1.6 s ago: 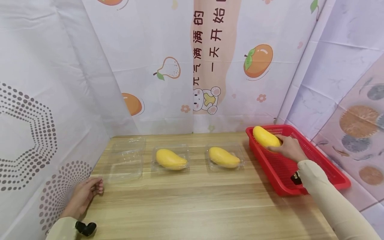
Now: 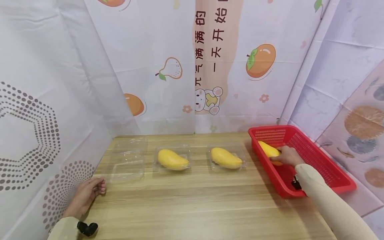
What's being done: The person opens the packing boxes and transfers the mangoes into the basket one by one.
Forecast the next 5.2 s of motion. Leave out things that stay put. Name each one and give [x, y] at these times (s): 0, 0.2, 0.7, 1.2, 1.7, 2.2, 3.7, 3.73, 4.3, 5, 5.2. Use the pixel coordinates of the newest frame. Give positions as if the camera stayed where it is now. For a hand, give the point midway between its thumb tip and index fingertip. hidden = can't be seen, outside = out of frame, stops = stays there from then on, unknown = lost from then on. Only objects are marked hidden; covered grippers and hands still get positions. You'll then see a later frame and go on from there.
left hand: [101, 181] [101, 181] [101, 180] [100, 179] [101, 180] [114, 180] [140, 177] [140, 177] [143, 176] [149, 175] [150, 175]
right hand: [271, 156] [270, 156] [270, 155] [267, 145] [257, 143] [250, 143] [203, 153] [202, 154] [185, 160] [168, 166] [164, 168]

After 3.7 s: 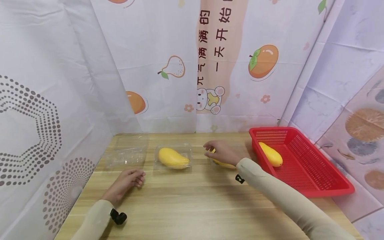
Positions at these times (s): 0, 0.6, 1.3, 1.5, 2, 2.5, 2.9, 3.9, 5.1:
left hand: [141, 175] [144, 174] [150, 173] stops
right hand: [203, 153] [186, 159] [169, 165] [165, 167] [158, 169] [155, 171] [154, 172] [154, 171] [154, 167]

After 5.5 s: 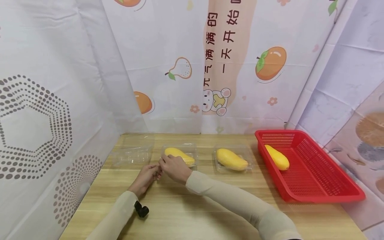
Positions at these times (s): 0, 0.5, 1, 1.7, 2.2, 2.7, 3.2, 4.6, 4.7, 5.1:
right hand: [160, 165] [162, 167] [167, 164] [178, 164] [179, 163] [178, 162] [178, 157] [191, 139] [192, 138] [193, 135]

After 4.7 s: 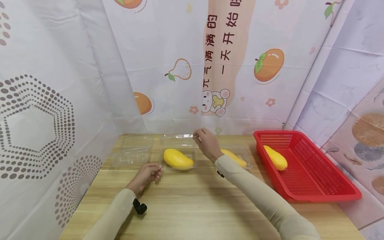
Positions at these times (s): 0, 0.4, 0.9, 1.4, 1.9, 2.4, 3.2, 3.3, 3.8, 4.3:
right hand: [192, 138] [193, 135] [195, 133] [195, 133] [195, 137] [195, 140] [195, 143] stops

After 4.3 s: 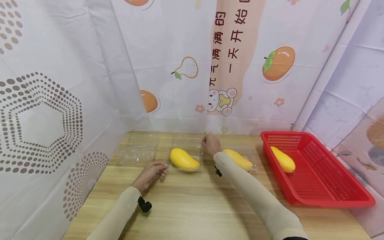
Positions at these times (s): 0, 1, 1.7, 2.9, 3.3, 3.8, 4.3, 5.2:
right hand: [201, 143] [191, 149] [183, 160] [181, 165] [181, 165] [181, 164] [182, 164] [182, 160]

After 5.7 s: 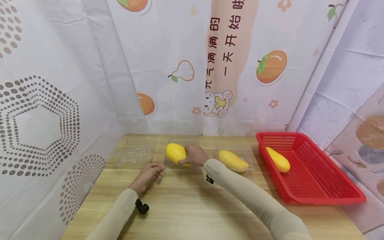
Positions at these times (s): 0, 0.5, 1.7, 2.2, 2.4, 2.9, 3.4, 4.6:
yellow mango: [179, 154] [180, 152] [189, 148] [194, 147] [196, 147] [200, 145] [208, 144] [223, 140]
right hand: [179, 160] [180, 159] [188, 153] [192, 151] [195, 152] [201, 151] [208, 150] [222, 147]

